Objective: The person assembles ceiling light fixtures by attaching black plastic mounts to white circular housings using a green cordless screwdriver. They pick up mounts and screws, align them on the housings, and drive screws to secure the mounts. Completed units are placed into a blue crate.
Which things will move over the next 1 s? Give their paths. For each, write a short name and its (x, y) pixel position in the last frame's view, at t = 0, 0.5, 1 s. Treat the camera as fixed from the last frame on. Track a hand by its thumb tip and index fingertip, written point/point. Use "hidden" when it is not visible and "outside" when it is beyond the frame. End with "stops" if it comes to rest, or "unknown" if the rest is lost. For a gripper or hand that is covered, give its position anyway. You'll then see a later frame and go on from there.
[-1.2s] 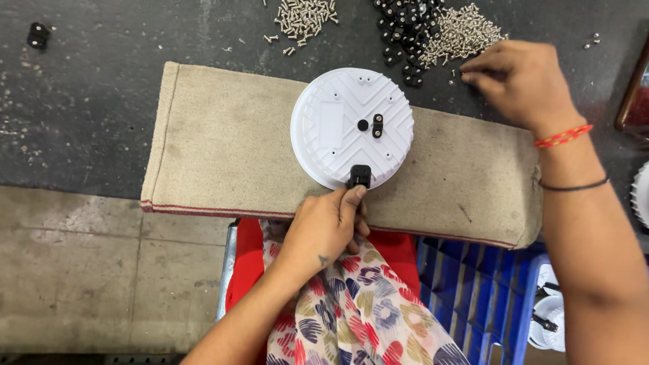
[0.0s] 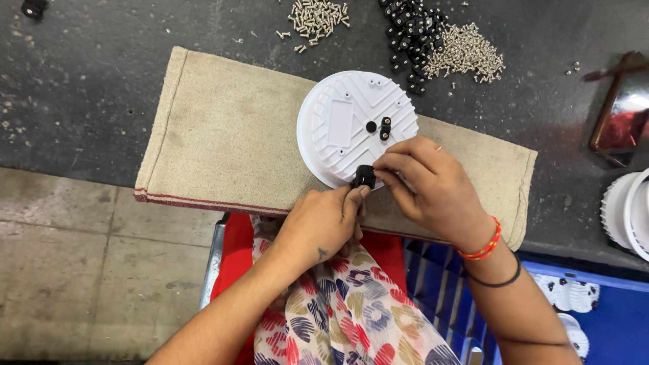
right hand: (380, 176)/(381, 163) (397, 183)/(383, 168) (387, 185)/(376, 171)

